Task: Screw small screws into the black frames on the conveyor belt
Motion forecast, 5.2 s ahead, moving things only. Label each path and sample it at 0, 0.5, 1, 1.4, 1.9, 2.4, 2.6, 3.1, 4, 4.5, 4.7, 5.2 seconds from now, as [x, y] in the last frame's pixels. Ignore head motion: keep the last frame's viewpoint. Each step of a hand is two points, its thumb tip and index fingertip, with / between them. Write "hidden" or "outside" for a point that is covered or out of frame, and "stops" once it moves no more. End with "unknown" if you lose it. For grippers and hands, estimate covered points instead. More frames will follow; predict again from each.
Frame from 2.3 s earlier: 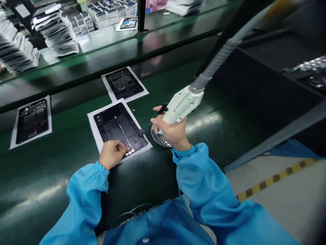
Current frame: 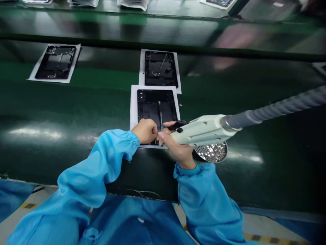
white electric screwdriver: [201, 131] [194, 131] [243, 125] [239, 127] [192, 121] [200, 122] [198, 122] [187, 124] [234, 117] [254, 120] [268, 119] [284, 122]
black tablet frame on white sheet: [156, 114] [161, 112] hidden hidden [118, 46] [102, 44] [58, 47] stops
black tablet frame on white sheet: [160, 69] [160, 69] [160, 69] [160, 69] [160, 69] [160, 69] [160, 69] [124, 66] [150, 115] [159, 119] [159, 119] [156, 117]
left hand: [153, 136]/[155, 140] [153, 135]/[154, 139] [134, 119]/[126, 123] [128, 122]/[119, 129] [73, 61]/[68, 63] [86, 84]/[83, 82] [91, 88]/[88, 86] [123, 86]/[127, 84] [149, 143]/[151, 144] unknown
right hand: [158, 132]/[162, 124] [155, 132]/[159, 126] [193, 121]/[205, 114] [194, 123]/[199, 127] [174, 122]/[174, 116] [175, 123]/[180, 109] [173, 124]/[178, 105] [169, 125]/[168, 116] [201, 115]/[203, 118] [207, 116]/[214, 112] [217, 116]/[227, 110] [225, 118]/[236, 113]

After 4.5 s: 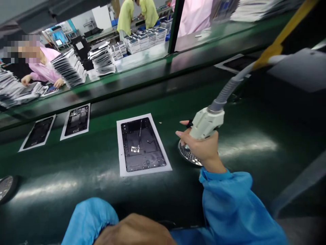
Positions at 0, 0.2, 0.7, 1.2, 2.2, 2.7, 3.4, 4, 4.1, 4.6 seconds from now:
white electric screwdriver: [206, 123] [214, 120] [227, 118] [226, 117] [230, 118] [231, 118] [232, 116] [191, 142] [188, 145] [188, 156]
right hand: [175, 130]/[180, 125] [182, 128]/[187, 121] [190, 127]/[196, 121] [192, 126]/[196, 120] [191, 127]/[196, 121] [188, 126]/[196, 121] [190, 127]/[195, 122] [156, 153]/[160, 143] [155, 155]/[158, 145] [154, 161]/[156, 156]

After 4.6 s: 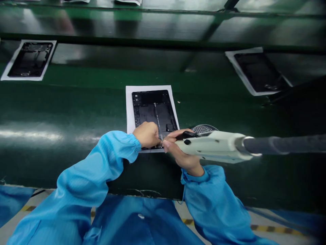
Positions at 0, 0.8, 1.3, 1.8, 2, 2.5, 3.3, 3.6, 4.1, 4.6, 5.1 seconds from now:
white electric screwdriver: [214, 146] [298, 123] [265, 119] [259, 119] [259, 119] [288, 125] [212, 135] [209, 138] [210, 137] [224, 130] [224, 132]
left hand: [159, 142]/[155, 144] [158, 141]/[151, 141] [158, 141]/[151, 140] [159, 142]/[150, 139] [160, 142]/[150, 139] [157, 144]/[151, 139] [156, 142]/[154, 145] stops
right hand: [163, 140]/[169, 136] [220, 121]/[233, 112] [209, 122]/[217, 113] [207, 122]/[213, 115] [206, 122]/[214, 115] [213, 123]/[222, 115] [161, 137]/[165, 129] [157, 139]/[163, 130] [158, 140]/[164, 132] [169, 135]/[176, 125] [169, 137]/[175, 126]

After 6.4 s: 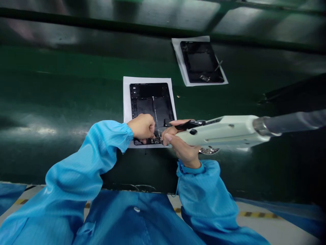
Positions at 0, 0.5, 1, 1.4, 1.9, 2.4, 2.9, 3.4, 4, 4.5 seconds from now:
white electric screwdriver: [227, 133] [220, 130] [220, 134] [214, 135] [269, 119] [324, 66] [325, 55] stops
black tablet frame on white sheet: [151, 111] [150, 111] [151, 111] [151, 111] [152, 114] [150, 114] [103, 41] [55, 37] stops
left hand: [154, 137]/[150, 139] [154, 136]/[151, 140] [152, 137]/[151, 140] [152, 136]/[150, 139] [146, 130]/[141, 131] [126, 121]/[115, 128] [76, 39]/[68, 32] [116, 94]/[114, 87] [129, 109]/[130, 102] [133, 110]/[135, 106]
right hand: [166, 134]/[171, 124] [162, 133]/[165, 126] [162, 134]/[167, 123] [158, 135]/[164, 125] [191, 118]/[197, 117] [194, 114]/[227, 99] [145, 124]/[160, 103] [129, 131]/[140, 112] [136, 164]/[145, 140] [152, 166]/[162, 148]

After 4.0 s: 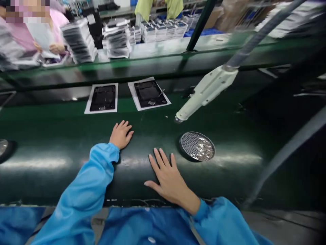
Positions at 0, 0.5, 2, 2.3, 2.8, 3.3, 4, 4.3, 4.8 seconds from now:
white electric screwdriver: [209, 90] [209, 90] [190, 113] [179, 134] [185, 130] [207, 125] [241, 114] [238, 109] [269, 106]
black tablet frame on white sheet: [149, 93] [149, 93] [149, 93] [149, 93] [125, 93] [131, 105] [144, 127] [144, 127] [149, 125]
left hand: [132, 132]/[132, 127] [135, 132]/[136, 129] [130, 129]/[130, 125] [126, 129]/[126, 128] [133, 109]/[131, 104] unknown
right hand: [145, 181]/[149, 156] [161, 182]/[164, 162] [170, 116]/[175, 108] [155, 140]/[154, 129] [161, 138]/[163, 137] [171, 133]/[174, 133] [194, 120]/[200, 117] [194, 115]/[198, 111] [225, 113]/[232, 111]

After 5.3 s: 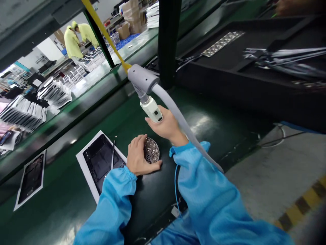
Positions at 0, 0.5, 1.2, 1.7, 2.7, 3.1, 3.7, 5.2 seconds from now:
white electric screwdriver: [151, 110] [154, 107] [152, 113] [148, 114] [141, 130] [141, 132] [137, 139] [140, 134]
round perforated metal screw tray: [147, 151] [147, 143] [144, 138] [145, 152] [152, 162] stops
left hand: [160, 160]/[149, 134] [159, 155]/[146, 132] [156, 143]/[143, 126] [133, 144]/[132, 140] [159, 185]/[158, 185] [160, 185]/[159, 187] [150, 167]/[150, 162] [163, 177]/[161, 174]
right hand: [147, 118]/[149, 115] [146, 120]/[149, 101] [144, 123]/[148, 121] [137, 130]/[146, 123] [127, 146]/[128, 139] [128, 146]/[128, 141] [122, 162]/[124, 150] [126, 151]/[127, 144]

